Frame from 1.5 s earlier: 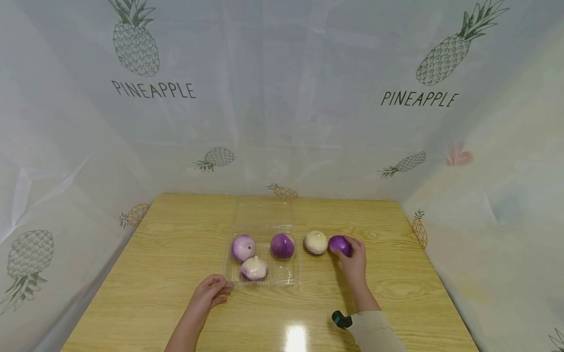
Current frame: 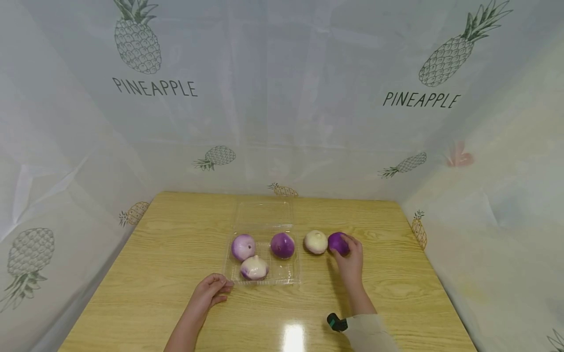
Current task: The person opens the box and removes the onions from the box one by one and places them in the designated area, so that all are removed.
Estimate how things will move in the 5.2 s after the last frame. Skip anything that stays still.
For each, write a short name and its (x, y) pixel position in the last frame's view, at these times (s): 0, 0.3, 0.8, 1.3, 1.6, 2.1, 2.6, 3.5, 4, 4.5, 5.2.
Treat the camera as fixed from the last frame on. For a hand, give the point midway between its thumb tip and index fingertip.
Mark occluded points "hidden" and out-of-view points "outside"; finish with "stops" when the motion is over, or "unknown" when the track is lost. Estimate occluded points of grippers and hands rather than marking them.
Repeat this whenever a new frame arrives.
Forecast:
white onion with purple patches: (254, 268) (254, 268) (254, 268) (254, 268) (254, 268) (254, 268) (254, 270) (252, 270) (252, 270) (254, 265) (277, 244)
right hand: (339, 245) (329, 246) (305, 251) (287, 260) (280, 262) (263, 267) (257, 275) (252, 276) (252, 275) (254, 270) (280, 247)

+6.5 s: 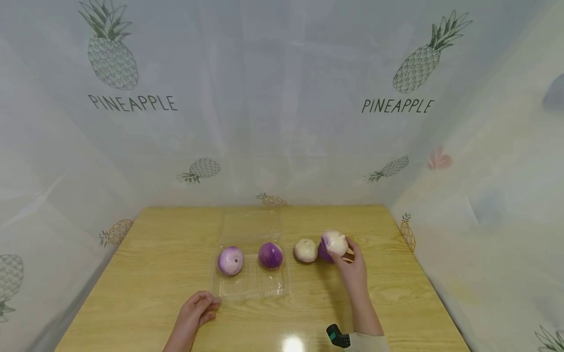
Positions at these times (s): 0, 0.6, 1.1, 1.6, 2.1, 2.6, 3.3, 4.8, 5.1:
white onion with purple patches: (334, 243) (356, 251) (362, 252) (361, 256) (360, 254) (358, 253) stops
right hand: (341, 248) (363, 257) (369, 258) (368, 262) (367, 260) (366, 258) (363, 259) (367, 261) (371, 269)

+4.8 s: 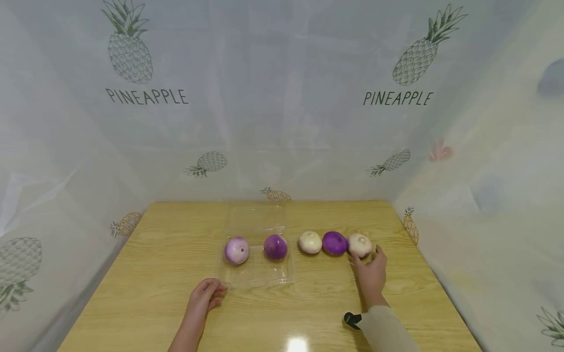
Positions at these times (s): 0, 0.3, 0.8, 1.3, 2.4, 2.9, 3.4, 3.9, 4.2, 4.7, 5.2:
purple onion with a pale end: (236, 250) (236, 250) (236, 250) (236, 250) (236, 250) (235, 249) (235, 252) (234, 260) (239, 261) (253, 257) (272, 251)
right hand: (370, 253) (374, 260) (349, 270) (306, 265) (242, 255) (233, 253) (231, 257) (230, 266) (234, 267) (250, 260) (270, 250)

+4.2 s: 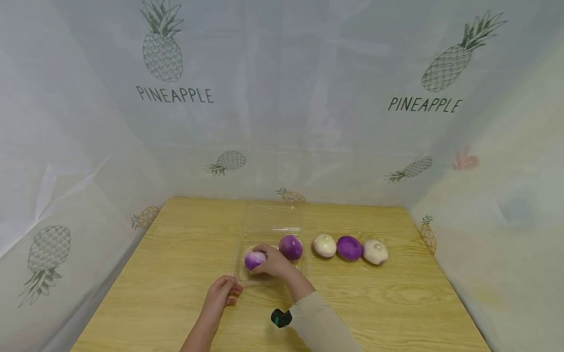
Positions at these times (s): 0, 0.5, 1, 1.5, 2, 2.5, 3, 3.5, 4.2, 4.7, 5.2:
purple onion with a pale end: (256, 260) (269, 257) (289, 252) (314, 247) (347, 244) (376, 248) (390, 254) (399, 256) (414, 257) (406, 252) (403, 253)
right hand: (251, 266) (266, 259) (287, 252) (316, 247) (356, 242) (388, 244) (405, 252) (408, 255) (423, 257) (415, 255) (413, 255)

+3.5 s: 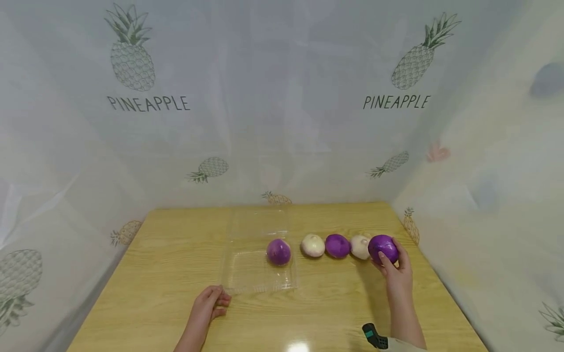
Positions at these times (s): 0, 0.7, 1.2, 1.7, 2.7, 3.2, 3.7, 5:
purple onion with a pale end: (383, 249) (399, 249) (391, 243) (388, 244) (389, 244) (389, 243) stops
right hand: (392, 248) (406, 249) (400, 247) stops

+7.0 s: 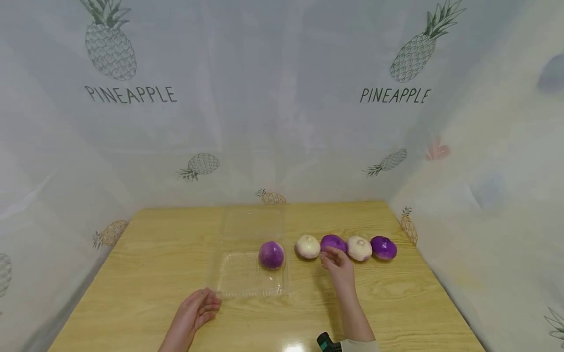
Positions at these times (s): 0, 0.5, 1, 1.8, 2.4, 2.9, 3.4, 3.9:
round reddish-purple onion: (271, 255) (271, 255) (271, 255) (271, 253) (270, 254) (270, 253) (277, 248) (294, 242)
right hand: (326, 256) (295, 255) (279, 256) (273, 253) (272, 255) (273, 253) (281, 249) (298, 244)

